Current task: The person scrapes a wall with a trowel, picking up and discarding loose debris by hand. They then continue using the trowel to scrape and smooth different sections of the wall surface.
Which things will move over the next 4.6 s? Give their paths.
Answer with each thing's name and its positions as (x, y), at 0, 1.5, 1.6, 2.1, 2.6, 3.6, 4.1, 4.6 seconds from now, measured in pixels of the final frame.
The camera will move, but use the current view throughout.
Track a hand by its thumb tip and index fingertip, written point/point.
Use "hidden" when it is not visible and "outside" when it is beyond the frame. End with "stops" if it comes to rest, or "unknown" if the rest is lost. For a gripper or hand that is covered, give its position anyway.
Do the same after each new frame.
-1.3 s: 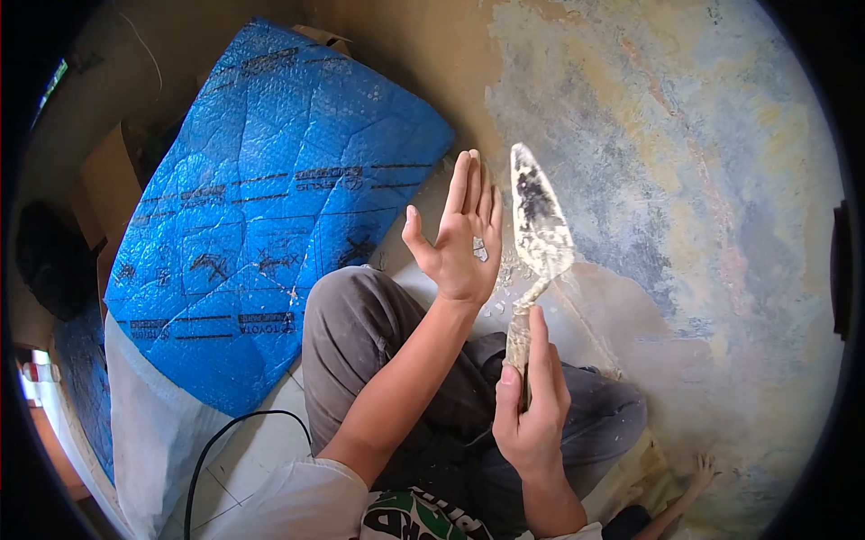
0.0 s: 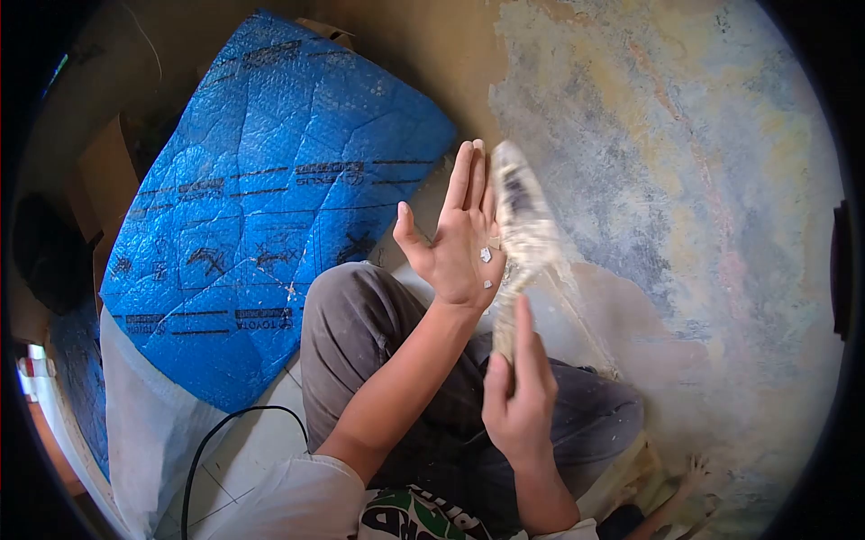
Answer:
plaster-crusted pointed trowel: (528, 247) (517, 261) (544, 256) (553, 261) (572, 245) (500, 275) (558, 258) (534, 251)
left hand: (401, 203)/(472, 146) (416, 198)/(490, 158) (415, 197)/(493, 159) unknown
right hand: (497, 356)/(524, 297) (507, 371)/(523, 321) (514, 372)/(533, 321) (510, 382)/(529, 331) (533, 374)/(551, 320) (525, 377)/(528, 329) (552, 367)/(563, 317) (527, 362)/(539, 315)

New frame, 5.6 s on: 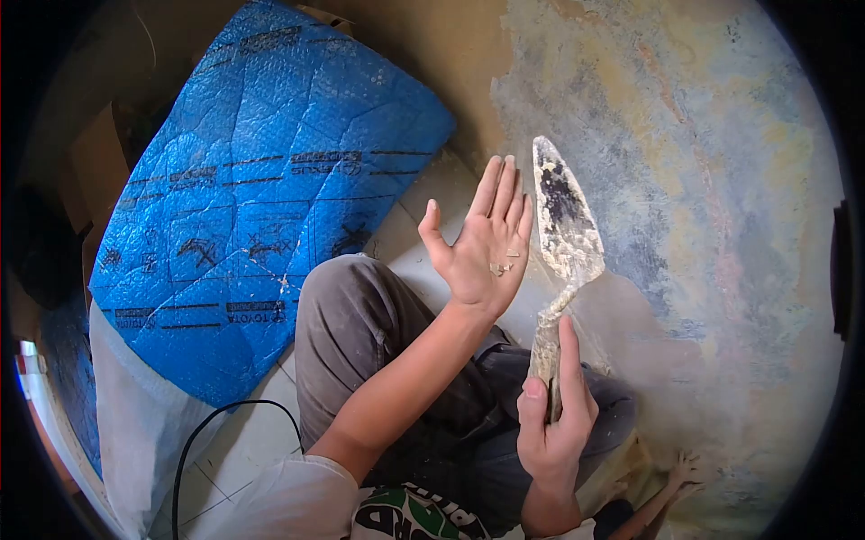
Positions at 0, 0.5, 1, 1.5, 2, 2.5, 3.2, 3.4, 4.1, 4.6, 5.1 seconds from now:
plaster-crusted pointed trowel: (570, 247) (564, 249) (542, 247) (553, 258) (533, 257) (529, 262) (548, 271) (518, 266) (575, 270) (573, 276) (579, 261)
left hand: (427, 198)/(505, 160) (427, 199)/(502, 162) (427, 198)/(509, 161) (426, 195)/(512, 159) (427, 194)/(514, 160) (438, 193)/(526, 162) (446, 195)/(527, 169) (453, 201)/(533, 180) (464, 199)/(534, 185) stops
right hand: (531, 380)/(555, 326) (524, 371)/(549, 316) (513, 359)/(538, 303) (521, 389)/(541, 337) (525, 387)/(539, 330) (530, 381)/(540, 325) (533, 392)/(549, 335) (527, 379)/(532, 325) (558, 375)/(567, 322) (554, 382)/(567, 333) (563, 366)/(574, 314)

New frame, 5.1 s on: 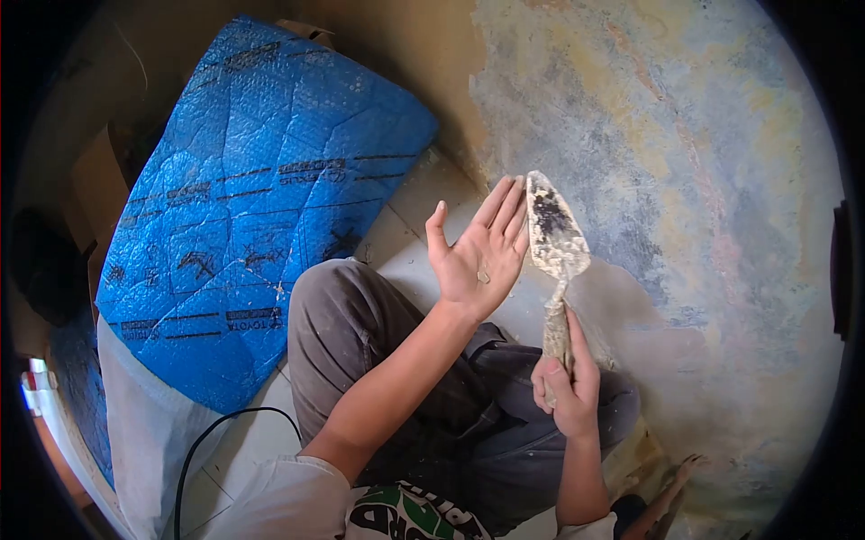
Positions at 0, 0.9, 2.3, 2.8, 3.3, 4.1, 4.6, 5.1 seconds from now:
plaster-crusted pointed trowel: (560, 251) (536, 252) (493, 249) (528, 244) (564, 232) (482, 246) (488, 252) (493, 246)
small plaster debris flakes: (482, 275) (492, 258) (471, 254) (471, 249) (472, 249) (472, 253) stops
left hand: (440, 199)/(514, 178) (431, 200)/(514, 173) (411, 198)/(489, 165) (408, 196)/(485, 167) (420, 198)/(489, 174) (426, 202)/(495, 178) (426, 198)/(496, 174) (436, 200)/(500, 179)
right hand: (547, 361)/(558, 307) (524, 361)/(536, 311) (501, 352)/(510, 299) (531, 360)/(549, 313) (533, 353)/(552, 303) (491, 340)/(492, 295) (489, 348)/(494, 302) (497, 342)/(501, 298)

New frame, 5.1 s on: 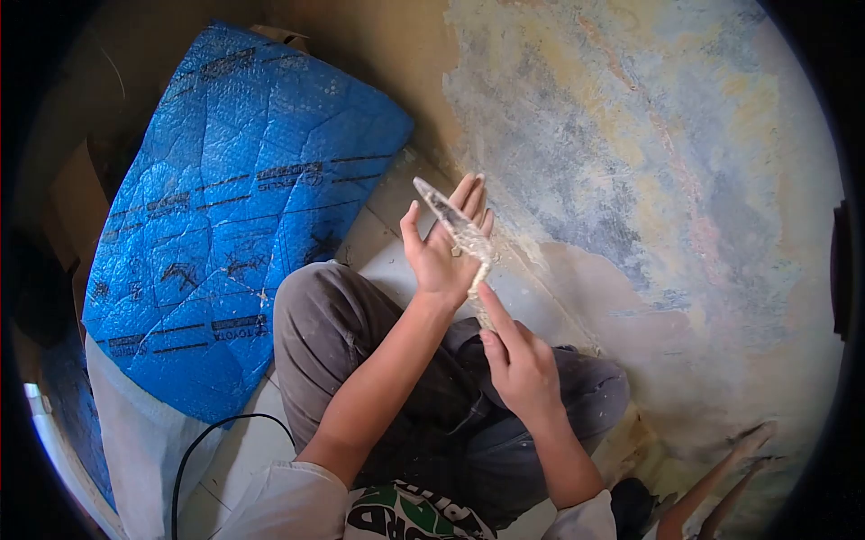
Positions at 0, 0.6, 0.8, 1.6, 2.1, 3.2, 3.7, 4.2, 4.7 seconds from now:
plaster-crusted pointed trowel: (472, 240) (512, 234) (480, 227) (511, 173) (519, 170) (576, 242) (577, 241) (581, 243) (593, 250)
small plaster debris flakes: (456, 251) (457, 247) (462, 250) (484, 263) hidden hidden hidden hidden hidden
right hand: (482, 334)/(483, 291) (499, 346)/(507, 296) (498, 341)/(501, 291) (491, 272)/(502, 260) (497, 271)/(510, 267) (548, 310)/(549, 309) (541, 313)/(543, 311) (539, 307)/(540, 311) (567, 304)/(571, 293)

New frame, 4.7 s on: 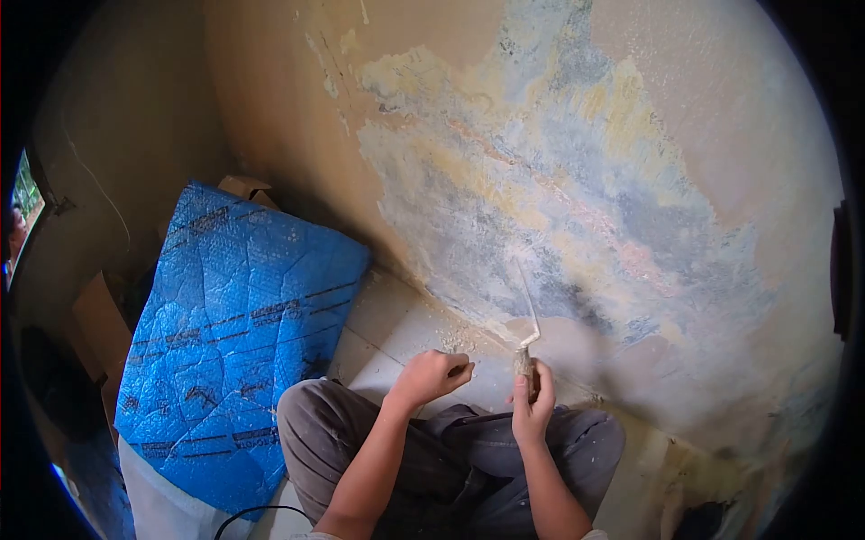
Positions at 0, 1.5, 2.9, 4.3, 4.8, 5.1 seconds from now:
plaster-crusted pointed trowel: (531, 317) (502, 341) (463, 319) (454, 328) (441, 313) (444, 317)
left hand: (470, 368)/(459, 372) (462, 393)/(460, 376) (465, 391)/(463, 377) (459, 387)/(460, 379) (453, 388)/(458, 380) (452, 390)/(458, 380)
right hand: (518, 372)/(522, 362) (535, 365)/(522, 343) (498, 322)/(481, 308) (471, 360)/(468, 345) (456, 319)/(449, 314) (463, 326)/(460, 320)

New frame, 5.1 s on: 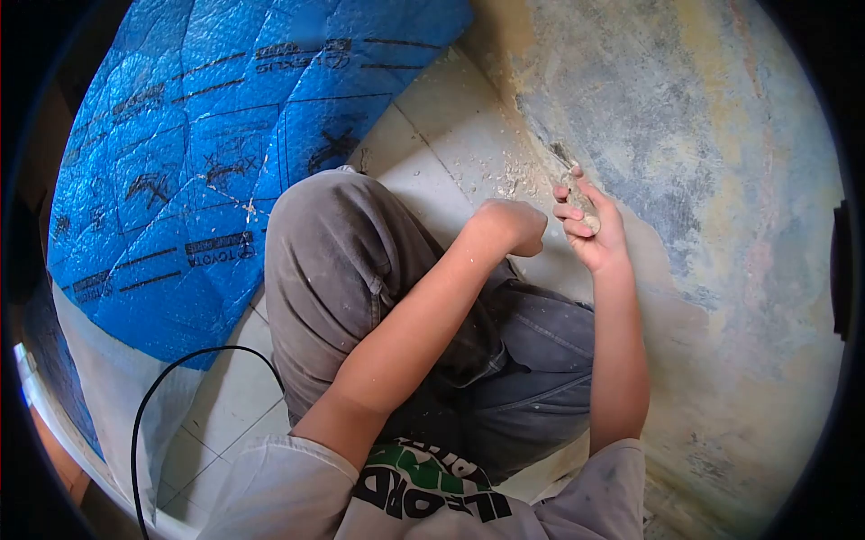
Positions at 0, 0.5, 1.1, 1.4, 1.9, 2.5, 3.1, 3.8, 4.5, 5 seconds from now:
plaster-crusted pointed trowel: (558, 154) (562, 153) (582, 163) (580, 154) (569, 147) (578, 160) (543, 153) (529, 131) (514, 107) (532, 107)
left hand: (524, 247)/(526, 234) (609, 236)/(618, 211) (632, 225)/(638, 219) (645, 191)/(647, 184) (646, 156)/(647, 138) (657, 245)/(672, 231) (588, 254)/(611, 242) (592, 260)/(619, 242) (603, 261)/(623, 238) (607, 264)/(623, 251)
right hand: (580, 181)/(574, 169) (595, 180)/(574, 167) (603, 195)/(590, 182) (599, 174)/(591, 162) (603, 157)/(602, 144) (592, 188)/(597, 170) (570, 177)/(538, 162) (506, 159)/(506, 153) (506, 136)/(504, 126) (518, 141)/(516, 132)

